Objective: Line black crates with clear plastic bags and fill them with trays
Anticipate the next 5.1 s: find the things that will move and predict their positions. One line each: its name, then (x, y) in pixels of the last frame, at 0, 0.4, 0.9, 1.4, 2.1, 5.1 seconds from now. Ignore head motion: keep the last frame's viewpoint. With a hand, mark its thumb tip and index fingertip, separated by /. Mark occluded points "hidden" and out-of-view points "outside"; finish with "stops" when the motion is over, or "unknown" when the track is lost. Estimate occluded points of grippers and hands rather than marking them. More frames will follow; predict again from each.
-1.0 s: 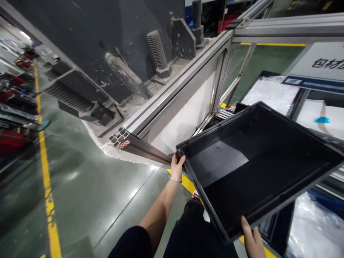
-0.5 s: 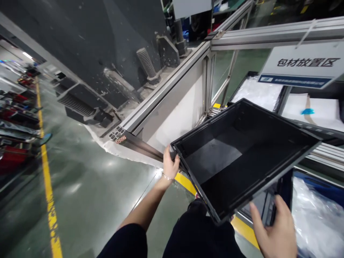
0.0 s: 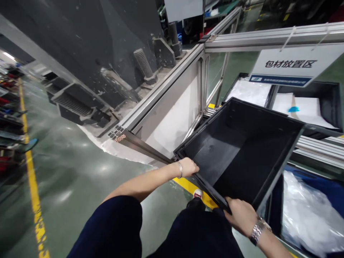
black plastic crate: (242, 152) (243, 154) (243, 153) (240, 151) (238, 150) (230, 151)
left hand: (193, 174)/(194, 173) (195, 171)/(197, 171) (216, 153)/(216, 150) (208, 157)/(208, 154) (193, 179)/(197, 174) (259, 123)/(260, 117)
right hand: (229, 210)/(228, 208) (233, 214)/(232, 212) (222, 164)/(224, 165) (222, 167)/(228, 173) (219, 206)/(223, 198) (268, 121)/(271, 120)

